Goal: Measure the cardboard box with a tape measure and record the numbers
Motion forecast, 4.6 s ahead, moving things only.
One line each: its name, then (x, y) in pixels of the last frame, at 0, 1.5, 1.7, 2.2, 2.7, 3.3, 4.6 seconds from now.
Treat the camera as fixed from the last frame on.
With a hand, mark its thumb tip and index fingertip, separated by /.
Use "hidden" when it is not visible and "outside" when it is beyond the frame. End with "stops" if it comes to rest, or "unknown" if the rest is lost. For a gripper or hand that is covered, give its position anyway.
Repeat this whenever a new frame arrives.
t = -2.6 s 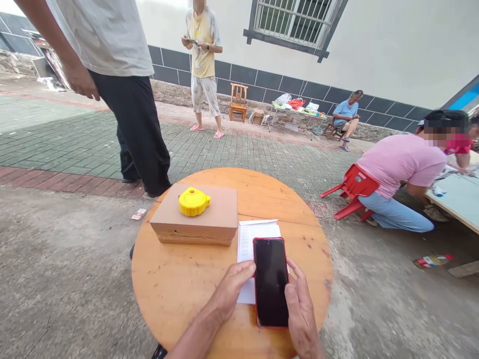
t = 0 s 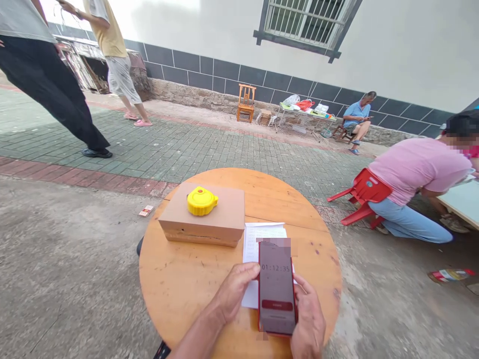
smartphone in a red case: (275, 286) (277, 288) (278, 288) (299, 280) (309, 246) (310, 244) (299, 229)
left hand: (263, 266)/(273, 280) (265, 268)/(274, 282) (266, 268)/(278, 279) (259, 264)/(271, 270) (259, 269)/(269, 283) (266, 271)/(273, 285) unknown
right hand: (301, 292)/(294, 276) (302, 291)/(292, 279) (303, 291)/(292, 280) (325, 277)/(312, 268) (328, 239)/(315, 243) (313, 270)/(322, 255) (302, 247)/(310, 233)

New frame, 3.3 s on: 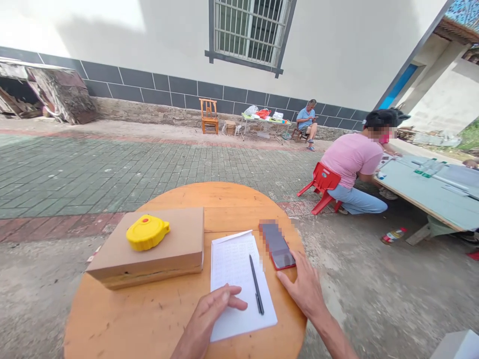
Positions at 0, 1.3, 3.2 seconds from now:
smartphone in a red case: (277, 244) (266, 232) (252, 220)
right hand: (283, 270)/(289, 252) (270, 250)/(277, 233) (263, 234)/(263, 223)

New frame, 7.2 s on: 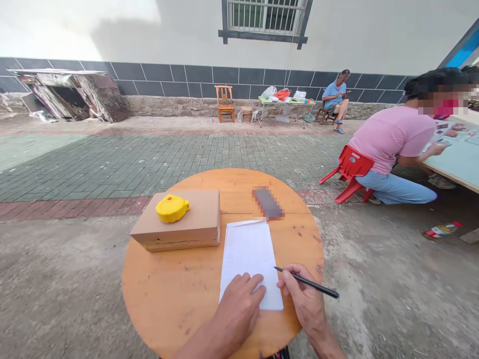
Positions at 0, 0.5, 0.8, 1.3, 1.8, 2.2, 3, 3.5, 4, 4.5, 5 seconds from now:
black pen: (306, 282) (295, 267) (293, 268) (290, 269) stops
left hand: (252, 299)/(261, 299) (261, 290)/(262, 298) (258, 292)/(263, 297) stops
right hand: (285, 270)/(284, 273) (276, 258)/(275, 268) (274, 260)/(272, 268) (272, 261)/(270, 269) stops

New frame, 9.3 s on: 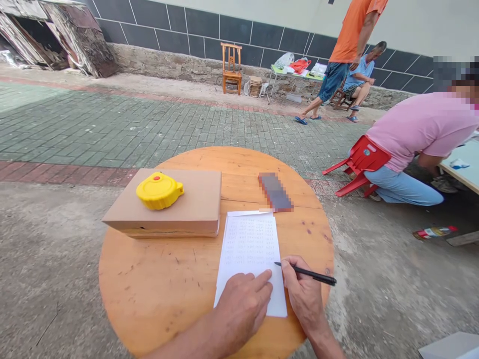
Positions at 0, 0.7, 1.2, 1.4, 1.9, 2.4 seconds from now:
black pen: (305, 272) (305, 273) (294, 272) (286, 269) stops
left hand: (263, 295)/(265, 299) (263, 294)/(265, 299) (263, 295)/(265, 298) (263, 296)/(265, 299) (261, 307)/(264, 306) (226, 309)/(234, 293)
right hand: (285, 261)/(282, 271) (284, 261)/(282, 271) (286, 260)/(282, 246) (291, 263)/(278, 249) (298, 261)/(284, 245) (298, 261)/(284, 247)

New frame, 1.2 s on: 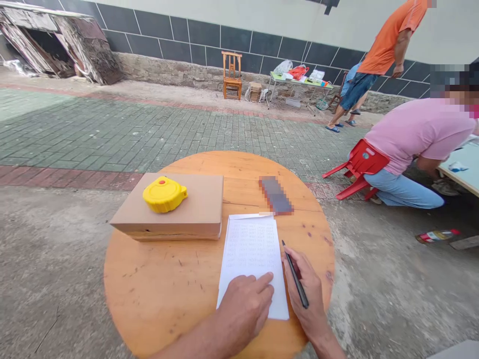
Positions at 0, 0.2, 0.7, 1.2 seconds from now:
black pen: (295, 274) (287, 272) stops
left hand: (265, 298)/(266, 301) (265, 299)/(267, 302) (263, 309)/(265, 309) (228, 312)/(236, 295)
right hand: (287, 262)/(283, 249) (292, 266)/(279, 251) (299, 264)/(285, 247) (299, 264)/(285, 249)

